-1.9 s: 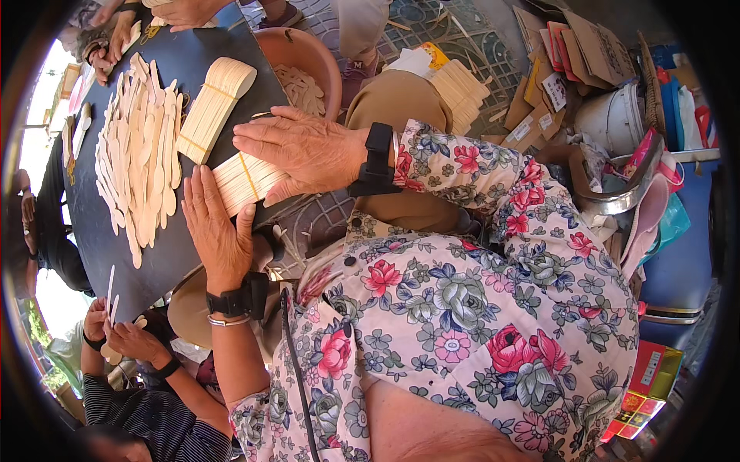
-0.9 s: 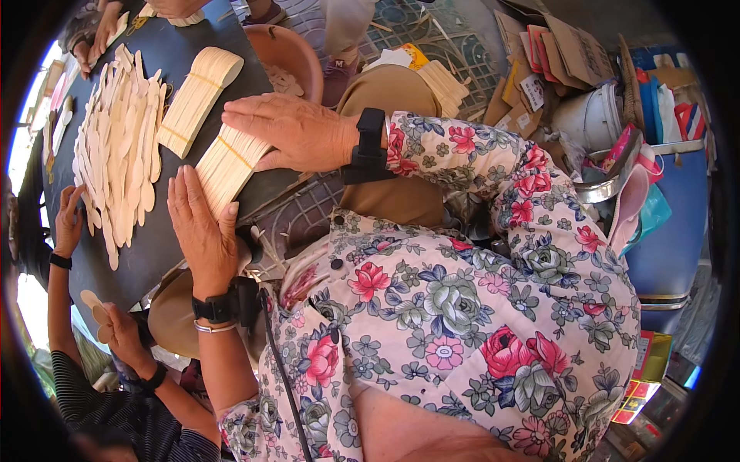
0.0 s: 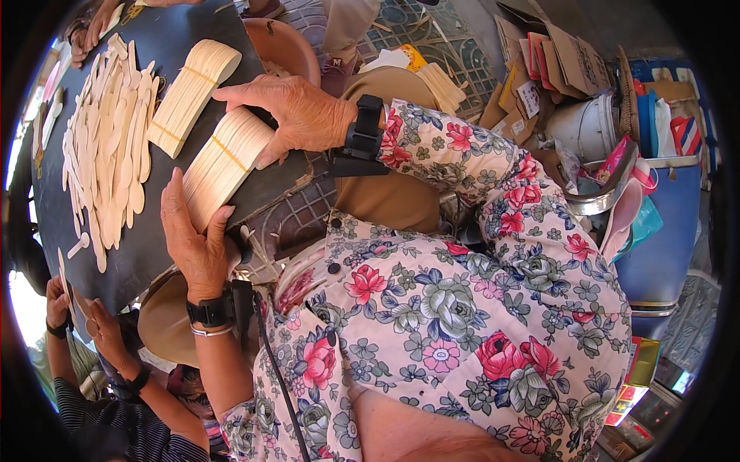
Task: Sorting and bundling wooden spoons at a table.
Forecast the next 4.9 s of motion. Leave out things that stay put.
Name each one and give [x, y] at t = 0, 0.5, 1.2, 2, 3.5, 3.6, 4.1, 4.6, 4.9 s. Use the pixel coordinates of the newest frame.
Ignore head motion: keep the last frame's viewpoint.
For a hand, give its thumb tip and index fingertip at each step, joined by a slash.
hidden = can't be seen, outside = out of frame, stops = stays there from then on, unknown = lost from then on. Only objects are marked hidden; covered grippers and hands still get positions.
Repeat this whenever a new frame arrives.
wooden spoon bundle with one rubber band: [223, 164] [216, 174] [195, 209] [187, 225] [156, 320] [154, 334] [154, 329] [171, 339] [213, 368]
wooden spoon bundle with two rubber bands: [192, 97] [192, 97] [192, 97] [192, 97] [154, 250] [155, 272] [159, 280] [178, 285] [211, 313]
left hand: [229, 206]/[179, 174] [209, 235]/[148, 194] [221, 255]/[96, 208] [218, 251]/[145, 197] [185, 321]/[109, 287] [186, 331]/[104, 294] [197, 322]/[109, 291] [220, 316]/[120, 305] [250, 327]/[148, 318]
right hand: [264, 162]/[219, 97] [256, 166]/[212, 111] [247, 218]/[206, 161] [250, 254]/[200, 191] [206, 265]/[131, 211] [216, 289]/[130, 235] [220, 299]/[133, 246] [230, 301]/[143, 264] [250, 321]/[170, 311]

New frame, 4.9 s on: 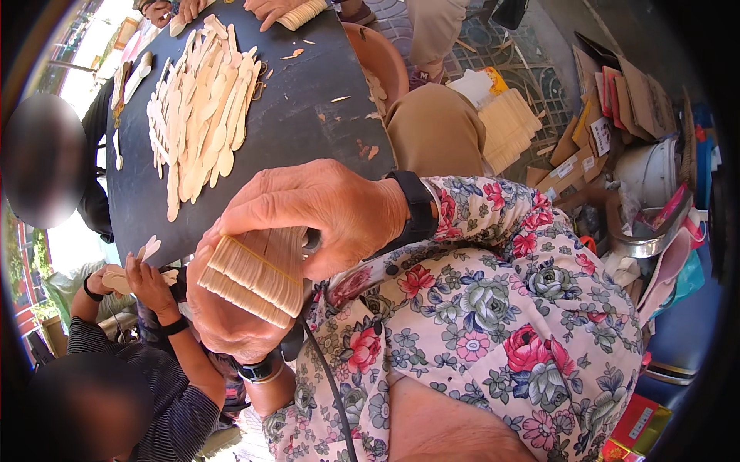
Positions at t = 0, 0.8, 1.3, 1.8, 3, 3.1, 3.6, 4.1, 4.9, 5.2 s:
wooden spoon bundle with one rubber band: [245, 298] [258, 294] [245, 272] [214, 189] [224, 170] [234, 154] [246, 92] [245, 105] [209, 161] [215, 178]
wooden spoon bundle with two rubber bands: [260, 262] [266, 269] [254, 244] [238, 166] [255, 145] [265, 128] [269, 82] [269, 95] [239, 132] [243, 134]
left hand: [289, 280]/[207, 247] [306, 289]/[223, 253] [296, 260]/[208, 222] [259, 206]/[193, 155] [253, 188]/[204, 128] [256, 164]/[217, 107] [232, 57]/[242, 39] [229, 70]/[246, 60] [238, 186]/[189, 124] [220, 181]/[191, 134]
right hand: [290, 271]/[228, 236] [284, 283]/[236, 241] [274, 264]/[215, 216] [272, 190]/[211, 128] [277, 180]/[236, 111] [283, 161]/[247, 97] [265, 77]/[250, 47] [257, 84]/[251, 68] [263, 178]/[225, 106] [261, 166]/[226, 106]

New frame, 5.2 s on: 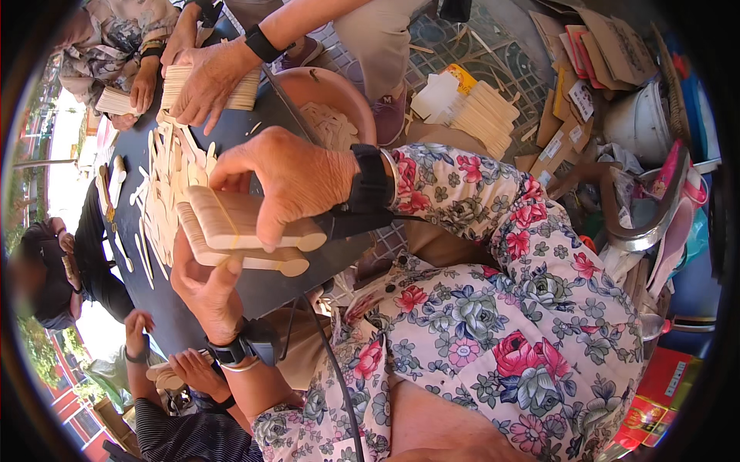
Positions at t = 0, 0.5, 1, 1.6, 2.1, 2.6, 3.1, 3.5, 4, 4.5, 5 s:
wooden spoon bundle with one rubber band: [231, 253] [214, 318] [230, 292] [253, 267] [288, 255] [355, 136] [478, 96] [501, 91] [501, 110] [490, 106] [488, 129]
wooden spoon bundle with two rubber bands: [245, 219] [277, 199] [282, 206] stops
left hand: [237, 259]/[198, 215] [181, 350]/[167, 301] [211, 325]/[183, 262] [216, 314]/[203, 245] [228, 261]/[247, 237] [244, 227]/[249, 220] [223, 224]/[225, 221] [218, 245]/[217, 243] [213, 251]/[212, 248] [207, 260]/[206, 254] [202, 279]/[202, 273]
right hand: [268, 238]/[222, 190] [279, 223]/[263, 216] [289, 311]/[232, 263] [301, 260]/[251, 225] [316, 238]/[267, 227] [392, 167]/[371, 87] [485, 109]/[489, 100] [506, 106]/[519, 93] [509, 100]/[515, 92] [505, 95]/[502, 87] [481, 128]/[485, 119]

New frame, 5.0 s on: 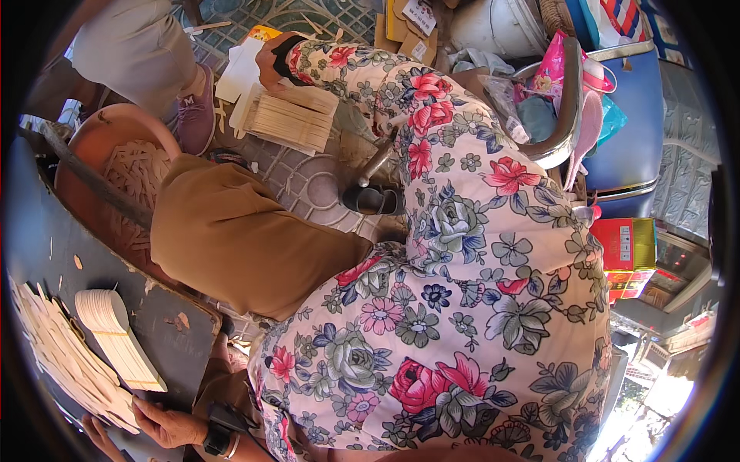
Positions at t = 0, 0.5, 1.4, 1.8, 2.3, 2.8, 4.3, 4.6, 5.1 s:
wooden spoon bundle with two rubber bands: [119, 340] [119, 340] [119, 340] [119, 340] [119, 340] [119, 340] [93, 228] [123, 242] [129, 260]
left hand: [135, 409]/[132, 401] [139, 407]/[134, 401] [135, 403]/[131, 396] [136, 401]/[132, 396] [137, 396]/[133, 389] [141, 353]/[113, 358] [84, 291]/[75, 278] [96, 294]/[85, 288] [86, 307]/[72, 298]
right hand: [291, 96]/[292, 84] [276, 92]/[279, 80] [278, 90]/[277, 77] [278, 91]/[258, 88] [280, 81]/[260, 75] [171, 117]/[150, 116] [111, 160]/[85, 180] [152, 152]/[110, 182] [142, 197]/[113, 223]

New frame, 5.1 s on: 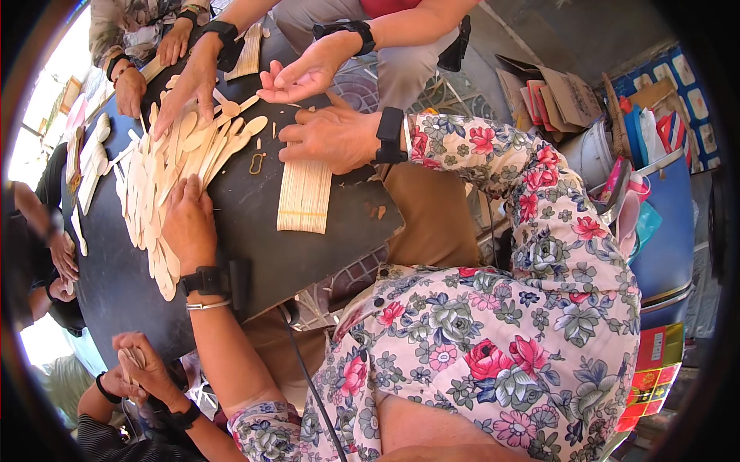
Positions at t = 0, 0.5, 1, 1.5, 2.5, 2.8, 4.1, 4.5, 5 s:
wooden spoon bundle with two rubber bands: [306, 182] [287, 195] [284, 223] [297, 218] stops
loose wooden spoon: [235, 143] [235, 143] [235, 143] [230, 140] [227, 180] [226, 187] stops
small bunch of yellow rubber bands: hidden hidden hidden hidden hidden hidden [224, 129] [259, 141] [247, 132]
left hand: [202, 196]/[195, 179] [163, 200]/[157, 191] [165, 198]/[143, 191] [242, 214]/[225, 200] [228, 214]/[221, 190] [228, 216]/[222, 195] [237, 209]/[224, 181] [238, 206]/[208, 183] [237, 209]/[202, 187]
right hand: [325, 162]/[292, 160] [309, 179]/[278, 171] [295, 209]/[277, 170] [268, 129]/[271, 124] [259, 133]/[237, 135] [272, 134]/[256, 135] [237, 126]/[233, 120] [268, 129]/[269, 128] [258, 150]/[242, 151]

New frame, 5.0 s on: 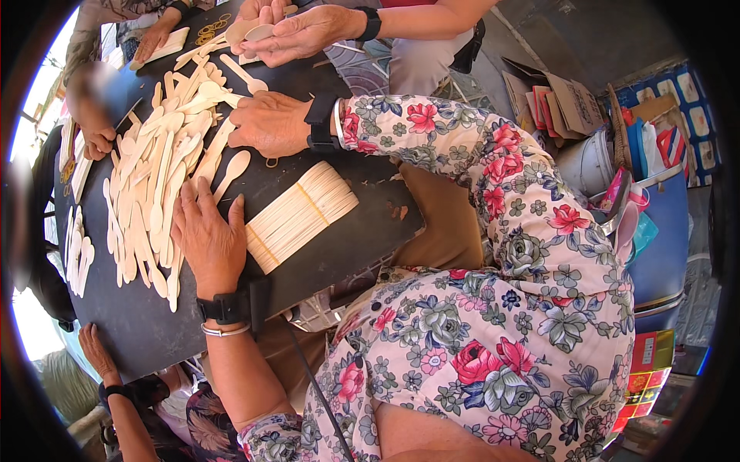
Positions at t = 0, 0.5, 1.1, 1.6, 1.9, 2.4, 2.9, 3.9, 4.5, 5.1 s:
small bunch of yellow rubber bands: [248, 126] [236, 116] [256, 129] [272, 139] [275, 138] [267, 140] [266, 138] [265, 145] [261, 133] [276, 157]
left hand: [235, 203]/[201, 180] [211, 208]/[178, 197] [211, 209]/[179, 199] [211, 209]/[181, 199] [213, 211]/[187, 195] [226, 215]/[212, 202] [230, 216]/[216, 203] [236, 224]/[221, 212] stops
right hand: [258, 145]/[242, 145] [267, 124]/[263, 124] [249, 142]/[240, 144] [292, 136]/[277, 138] [291, 134]/[283, 130] [301, 149]/[305, 141] [295, 145]/[298, 137] [273, 137]/[270, 130] [261, 124]/[271, 118] [284, 160]/[277, 149]

